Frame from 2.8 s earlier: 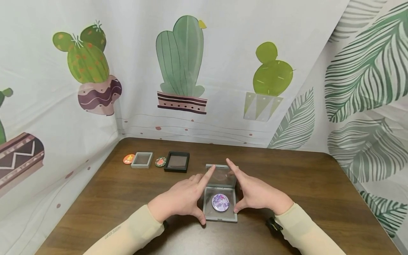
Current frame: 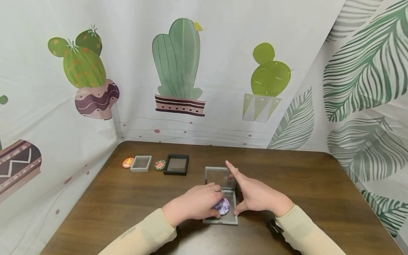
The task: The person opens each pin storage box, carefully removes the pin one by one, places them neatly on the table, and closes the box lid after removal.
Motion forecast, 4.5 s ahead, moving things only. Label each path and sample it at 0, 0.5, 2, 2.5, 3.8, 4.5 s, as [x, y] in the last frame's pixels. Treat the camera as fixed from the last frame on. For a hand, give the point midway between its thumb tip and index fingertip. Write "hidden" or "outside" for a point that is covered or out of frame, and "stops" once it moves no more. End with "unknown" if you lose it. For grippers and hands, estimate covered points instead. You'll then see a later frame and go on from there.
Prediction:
purple round pin badge: [222, 206] [222, 206] [220, 205] [217, 203] [194, 200] [172, 185]
left hand: [215, 208] [215, 207] [214, 205] [211, 204] [190, 200] [169, 185]

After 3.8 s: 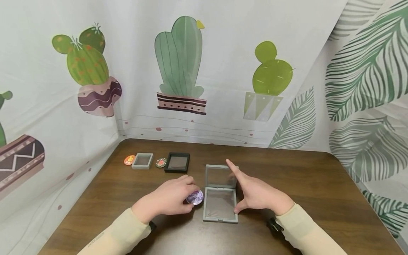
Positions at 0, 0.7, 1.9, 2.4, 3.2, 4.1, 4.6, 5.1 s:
purple round pin badge: [195, 198] [173, 182] [133, 173] [121, 174] [118, 180] stops
left hand: [191, 197] [170, 182] [132, 174] [120, 175] [117, 182] [119, 180] [119, 180] [119, 175]

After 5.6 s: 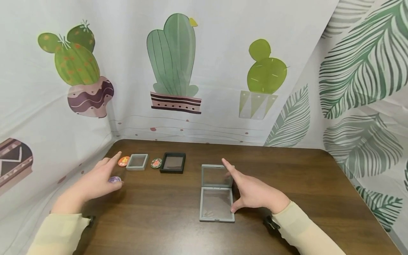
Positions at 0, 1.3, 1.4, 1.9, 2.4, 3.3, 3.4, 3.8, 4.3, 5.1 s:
left hand: [119, 166] [167, 175] [170, 175] [183, 176] [194, 179] [198, 187] [198, 187] [198, 188] [199, 191] [200, 192]

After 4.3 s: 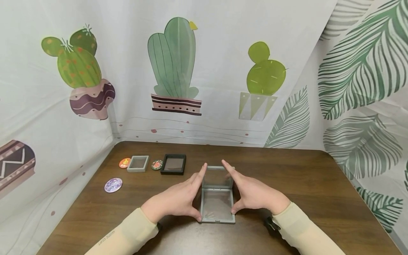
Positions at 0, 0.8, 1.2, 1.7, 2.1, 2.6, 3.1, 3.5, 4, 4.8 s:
left hand: [200, 192] [200, 193] [200, 194] [201, 195] [201, 196] [202, 196] [203, 197] [203, 197] [203, 198] [203, 201]
right hand: [224, 186] [221, 184] [220, 174] [223, 171] [222, 172] [222, 179] [221, 188] [221, 194] [220, 197] [219, 201]

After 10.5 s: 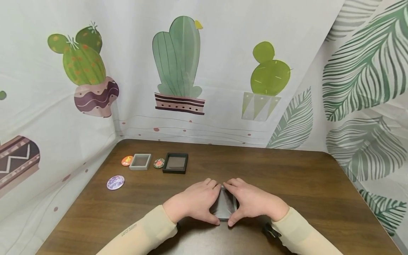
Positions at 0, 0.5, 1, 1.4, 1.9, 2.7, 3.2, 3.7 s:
large gray hinged pin box: [221, 203] [216, 201] [201, 197] [183, 195] [169, 192] [150, 191] [142, 191] [140, 188]
left hand: [215, 202] [209, 198] [193, 193] [176, 192] [161, 188] [142, 188] [134, 188] [131, 185]
right hand: [221, 200] [219, 190] [207, 187] [195, 186] [179, 187] [163, 190] stops

